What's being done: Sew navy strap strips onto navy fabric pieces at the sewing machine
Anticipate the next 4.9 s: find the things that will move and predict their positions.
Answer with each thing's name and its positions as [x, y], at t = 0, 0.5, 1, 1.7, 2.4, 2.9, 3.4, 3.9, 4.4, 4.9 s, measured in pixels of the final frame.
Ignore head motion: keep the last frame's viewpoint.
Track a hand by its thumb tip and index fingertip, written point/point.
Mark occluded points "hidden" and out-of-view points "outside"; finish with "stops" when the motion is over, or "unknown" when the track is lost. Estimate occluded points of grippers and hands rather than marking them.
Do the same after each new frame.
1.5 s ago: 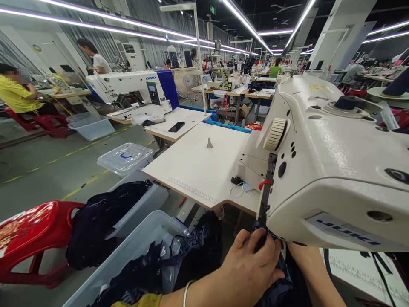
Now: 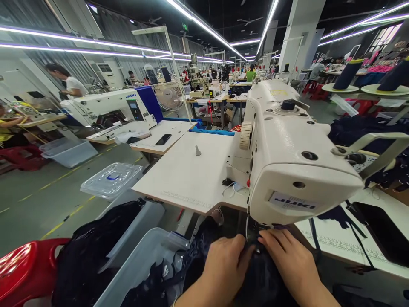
navy patterned fabric piece: [262, 277] [275, 273] [279, 271] [286, 258] [283, 261] [271, 266] [272, 266] [273, 268] [275, 267] [270, 267]
left hand: [251, 246]/[247, 255] [267, 254]/[270, 238] [270, 252]/[271, 234] [288, 282]/[266, 232] [254, 256]/[251, 230] [255, 248]/[265, 238] [254, 247]/[265, 237] [254, 248]/[265, 238] [255, 248]/[264, 237] [252, 250]/[261, 236]
right hand: [266, 241]/[260, 236] [274, 230]/[273, 232] [275, 227]/[275, 226] [307, 239]/[311, 244] [318, 239]/[315, 243] [276, 235]/[273, 229] [273, 229]/[267, 231] [272, 227]/[272, 241] [272, 227]/[270, 239] [271, 228]/[272, 243]

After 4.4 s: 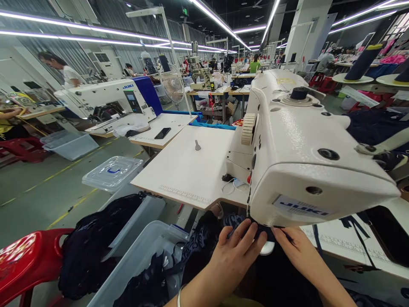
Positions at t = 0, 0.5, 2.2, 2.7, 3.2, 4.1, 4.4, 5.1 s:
navy patterned fabric piece: [273, 267] [269, 266] [265, 277] [292, 275] [267, 276] [271, 301] [268, 300] [269, 296]
left hand: [253, 247]/[264, 236] [250, 249]/[261, 235] [199, 250]/[190, 261] [164, 226]/[162, 230] [247, 245]/[248, 250] [263, 272]/[267, 268] [261, 269]/[266, 261] [263, 270]/[260, 273]

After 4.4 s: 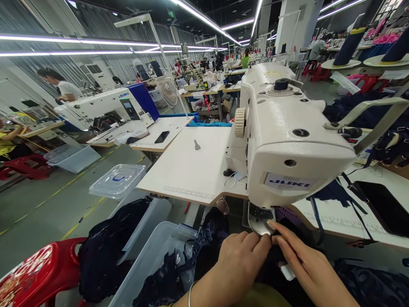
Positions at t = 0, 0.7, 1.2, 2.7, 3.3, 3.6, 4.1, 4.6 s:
navy patterned fabric piece: [272, 273] [273, 271] [263, 263] [273, 266] [274, 263] [268, 244] [276, 247] [281, 244]
left hand: [264, 248]/[268, 241] [267, 249]/[264, 252] [254, 240]/[253, 233] [274, 260]/[277, 248] [271, 243]/[270, 241] [261, 230]/[267, 221] [264, 238]/[272, 226] [271, 235]/[270, 217]
right hand: [279, 246]/[267, 226] [276, 248]/[269, 235] [274, 249]/[271, 254] [279, 259]/[281, 261] [274, 235]/[272, 236] [268, 219]/[270, 216] [271, 203]/[265, 200] [268, 198]/[266, 202]

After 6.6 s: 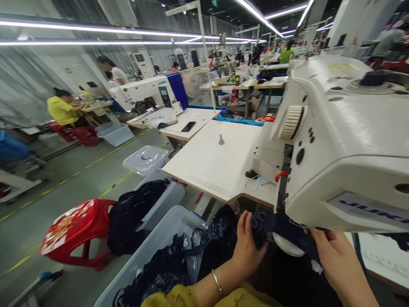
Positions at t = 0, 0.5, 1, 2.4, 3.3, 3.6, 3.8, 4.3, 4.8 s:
navy patterned fabric piece: [288, 239] [331, 277] outside hidden hidden hidden hidden hidden hidden
navy patterned fabric piece: [214, 232] [220, 232] [225, 232] [277, 271] [313, 289] [315, 283] [317, 282] [315, 276] [311, 275]
left hand: [262, 241]/[250, 215] [236, 220]/[235, 218] [214, 242]/[214, 236] [269, 240]/[266, 248] [308, 255]/[302, 259] [287, 237]/[292, 225] [299, 259]/[299, 245] [286, 252]/[295, 236] [286, 251]/[295, 233]
right hand: [311, 224]/[305, 215] outside outside [276, 277]/[271, 248] [310, 273]/[299, 258] [310, 242]/[309, 254] [311, 233]/[313, 241] [310, 232]/[303, 235] [307, 230]/[300, 235]

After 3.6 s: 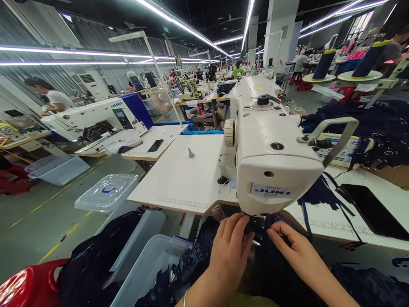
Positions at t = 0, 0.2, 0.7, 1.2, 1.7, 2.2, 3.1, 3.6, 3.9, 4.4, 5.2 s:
navy patterned fabric piece: [262, 264] [267, 262] [266, 258] [265, 258] [266, 257] [264, 255] [266, 256] [242, 251] [256, 263] [261, 256] [265, 246]
left hand: [249, 232]/[251, 220] [263, 248]/[262, 235] [255, 245]/[258, 228] [255, 244]/[258, 226] [254, 245]/[257, 226] [256, 246]/[256, 226] [258, 244]/[256, 225] [202, 227]/[208, 227] [236, 246]/[249, 237] [250, 254]/[258, 230] [248, 243]/[256, 225]
right hand: [269, 229]/[272, 240] [269, 221]/[273, 227] [267, 220]/[265, 224] [266, 219]/[264, 226] [266, 220]/[262, 223] [265, 221]/[261, 222] [273, 240]/[269, 235] [279, 238]/[277, 240] [256, 226]/[259, 229] [267, 215]/[267, 215] [286, 220]/[283, 226]

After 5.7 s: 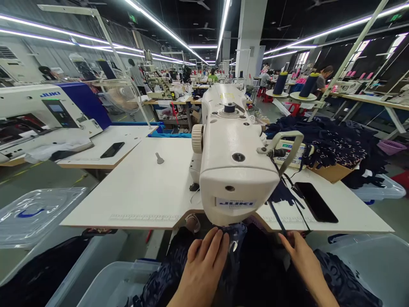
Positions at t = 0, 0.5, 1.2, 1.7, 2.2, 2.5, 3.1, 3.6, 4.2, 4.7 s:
navy patterned fabric piece: [236, 260] [238, 265] [241, 269] [241, 267] [240, 271] [242, 270] [243, 269] [248, 261] stops
navy strap strip: [281, 226] [275, 261] [240, 230] [242, 229] [237, 229] [237, 228] [235, 231] hidden hidden hidden
left hand: [220, 257]/[230, 237] [220, 264]/[227, 261] [231, 267]/[239, 254] [229, 263]/[237, 248] [229, 267]/[238, 252] [228, 267]/[238, 250] [231, 263]/[240, 246] [239, 263]/[237, 239] [239, 256]/[235, 235] [239, 254]/[235, 234]
right hand: [282, 235]/[284, 238] [276, 271]/[269, 293] [239, 221]/[243, 225] [240, 226]/[238, 227] [235, 226]/[241, 232] [236, 226]/[241, 230] [235, 225]/[237, 229] [234, 220]/[230, 222] [229, 215]/[228, 210] [233, 205]/[231, 198]

